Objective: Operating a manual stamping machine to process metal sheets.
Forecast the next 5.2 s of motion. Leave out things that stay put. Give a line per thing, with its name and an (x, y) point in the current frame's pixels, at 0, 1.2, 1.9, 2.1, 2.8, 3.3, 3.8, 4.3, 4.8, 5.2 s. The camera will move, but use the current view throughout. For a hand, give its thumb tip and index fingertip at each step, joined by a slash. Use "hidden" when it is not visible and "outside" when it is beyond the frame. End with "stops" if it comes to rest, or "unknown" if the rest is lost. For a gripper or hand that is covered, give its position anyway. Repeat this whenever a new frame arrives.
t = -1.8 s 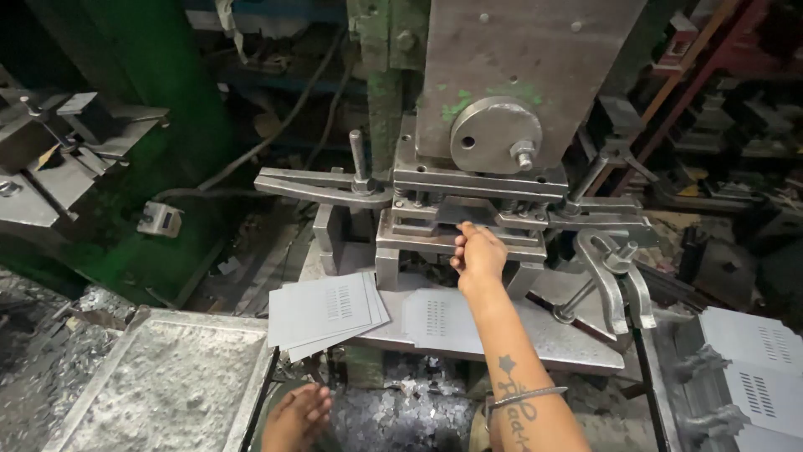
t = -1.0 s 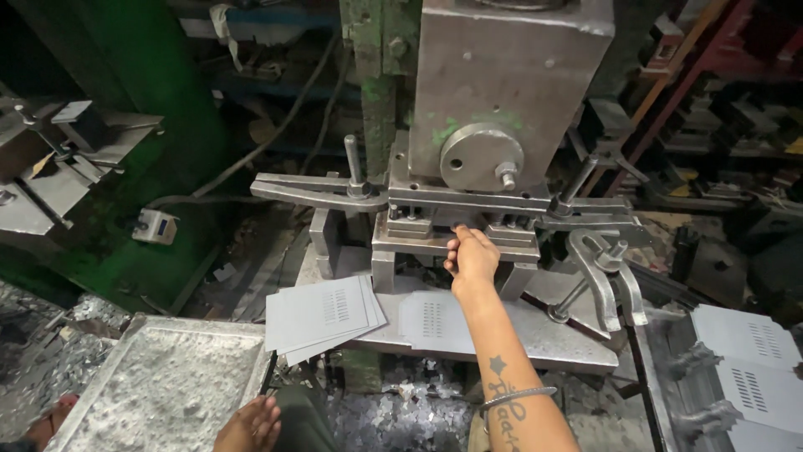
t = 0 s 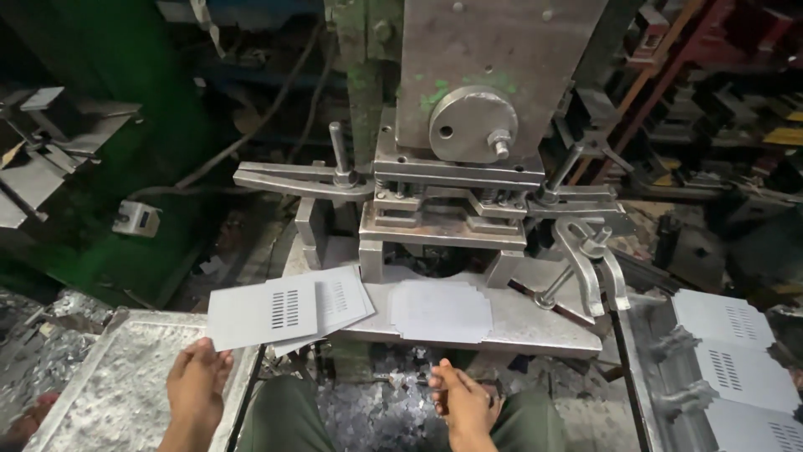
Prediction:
slotted grey metal sheet: (263, 313) (447, 205) (446, 212) (444, 205) (431, 321) (435, 235) (446, 206) stops
left hand: (204, 346)/(207, 341) (317, 340)/(329, 334) (309, 353)/(320, 344) (314, 342)/(328, 335) (372, 299)/(378, 304) (397, 250)/(399, 249) (348, 308)/(358, 304) (364, 312)/(375, 309) (349, 320)/(359, 316) (324, 331)/(337, 327)
right hand: (445, 365)/(435, 372) (435, 214)/(429, 214) (447, 215)/(441, 216) (443, 215)/(443, 213) (482, 337)/(477, 343) (442, 255)/(433, 259) (436, 213)/(430, 215) (445, 215)/(441, 214) stops

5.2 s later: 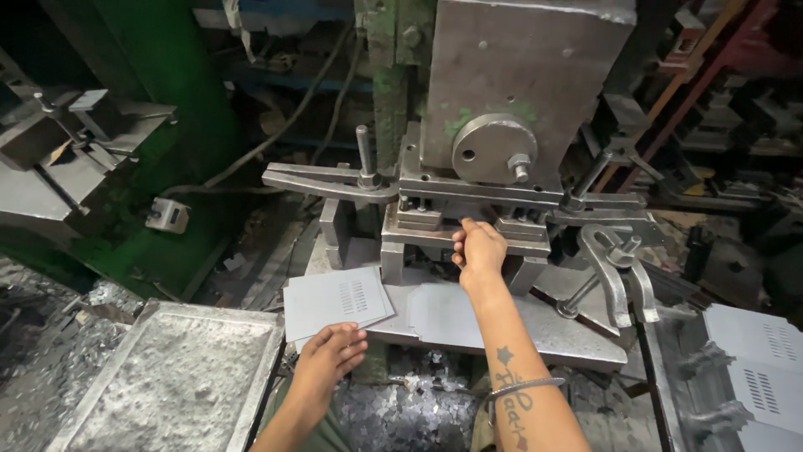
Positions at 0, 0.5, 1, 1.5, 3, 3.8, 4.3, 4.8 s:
slotted grey metal sheet: (470, 216) (481, 277) (444, 314) stops
slotted grey metal sheet: (334, 303) (334, 303) (334, 302) (281, 312) (466, 211) (468, 210) (468, 211) (446, 355)
left hand: (346, 331)/(358, 328) (290, 336)/(292, 326) (282, 331)/(290, 338) (212, 325)/(223, 329) (380, 302)/(389, 302) (371, 308)/(383, 311) (359, 320)/(373, 321) (390, 311)/(400, 309)
right hand: (468, 221)/(463, 222) (483, 312)/(480, 321) (469, 352)/(452, 366) (478, 357)/(457, 369) (462, 219)/(454, 222) (474, 220)/(466, 221) (472, 218)/(466, 220) (488, 333)/(491, 341)

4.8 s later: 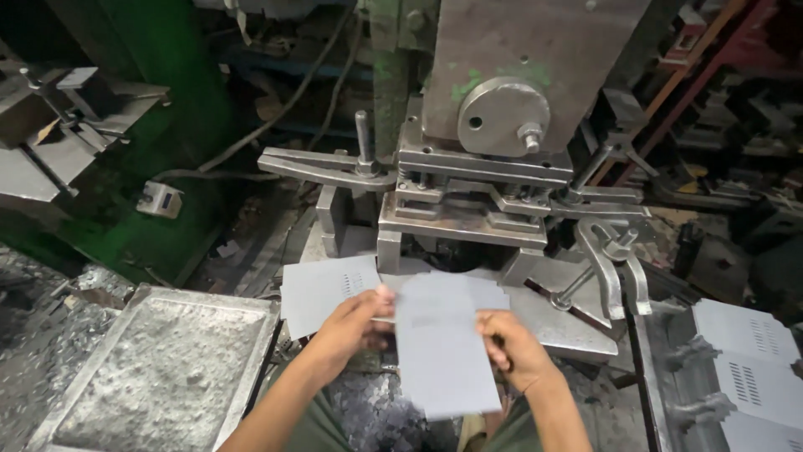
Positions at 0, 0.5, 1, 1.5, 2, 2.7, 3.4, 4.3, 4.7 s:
slotted grey metal sheet: (443, 348) (472, 246) (469, 203) (468, 200) (475, 193) (470, 200) (470, 202) (470, 298) (454, 311)
slotted grey metal sheet: (326, 293) (326, 293) (326, 293) (326, 293) (334, 292) (330, 297) (330, 297) (302, 314) (382, 288)
left hand: (386, 302)/(396, 301) (409, 253)/(411, 253) (378, 287)/(395, 294) (351, 304)/(364, 303) (275, 316)/(275, 312) (282, 344)/(293, 340) (285, 343)/(292, 340) (249, 347)/(255, 344) (320, 314)/(324, 304)
right hand: (483, 326)/(486, 335) (462, 294)/(452, 275) (454, 214)/(448, 216) (466, 213)/(458, 214) (466, 209)/(458, 210) (466, 212)/(458, 214) (467, 211)/(459, 213) (465, 331)/(451, 333) (450, 349)/(440, 342)

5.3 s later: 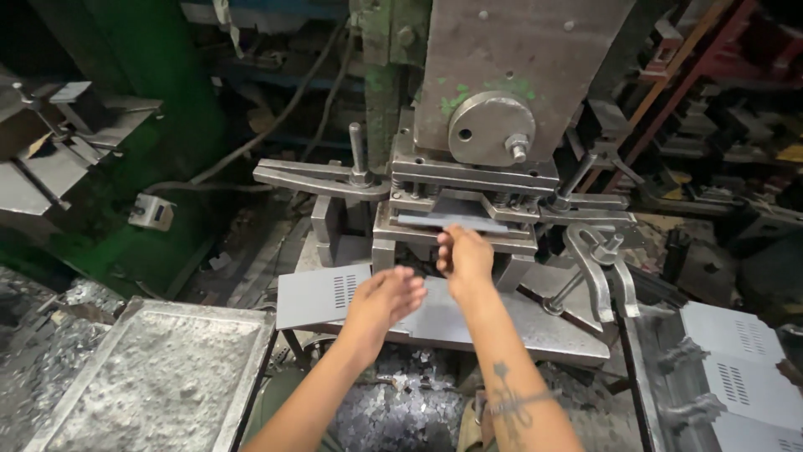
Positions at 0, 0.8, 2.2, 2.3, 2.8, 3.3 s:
slotted grey metal sheet: (454, 222) (456, 207) (445, 334) (440, 363) (459, 264) (452, 226)
left hand: (398, 266)/(411, 271) (369, 327)/(377, 321) (351, 300)/(374, 307) (368, 293)/(392, 306) (406, 273)/(410, 272) (399, 274)/(408, 275)
right hand: (452, 226)/(449, 229) (453, 216)/(446, 216) (487, 340)/(468, 326) (478, 356)/(469, 358) (477, 311)/(470, 297) (442, 227)/(441, 230)

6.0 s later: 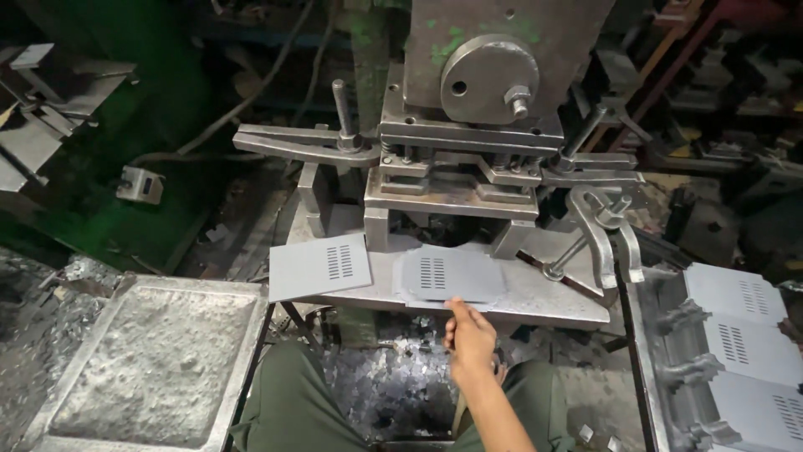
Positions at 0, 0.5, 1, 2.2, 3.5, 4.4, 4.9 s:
slotted grey metal sheet: (320, 266) (320, 266) (320, 266) (319, 247) (458, 175) stops
right hand: (458, 303)/(452, 307) (448, 308)/(435, 323) (445, 323)/(433, 336) (448, 355)/(436, 363) (444, 185)/(438, 183) (452, 182)/(444, 184) (453, 184)/(445, 186)

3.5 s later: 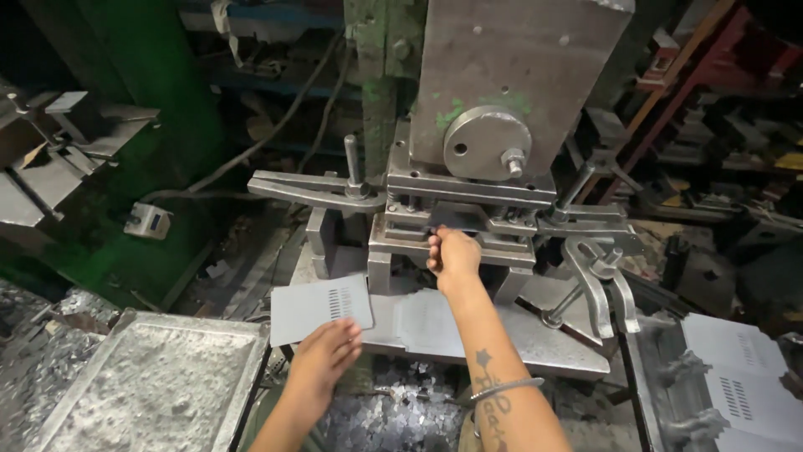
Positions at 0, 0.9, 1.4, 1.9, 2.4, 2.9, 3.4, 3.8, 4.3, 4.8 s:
slotted grey metal sheet: (457, 221) (454, 221) (456, 221) (457, 221) (456, 262) (442, 350) (458, 254) (446, 241) (457, 219) (456, 220)
left hand: (346, 324)/(357, 319) (323, 382)/(336, 381) (313, 399)/(325, 396) (308, 398)/(320, 394) (321, 366)/(335, 364) (387, 325)/(387, 334) (419, 270)/(417, 271) (402, 270)/(409, 270) (292, 376)/(304, 373) (258, 333)/(268, 346)
right hand: (443, 230)/(438, 228) (451, 227)/(444, 229) (452, 229)/(445, 231) (453, 227)/(445, 228) (472, 285)/(471, 296) (490, 353)/(472, 353) (458, 289)/(449, 290) (445, 254)/(436, 258) (443, 226)/(434, 228) (455, 228)/(446, 229)

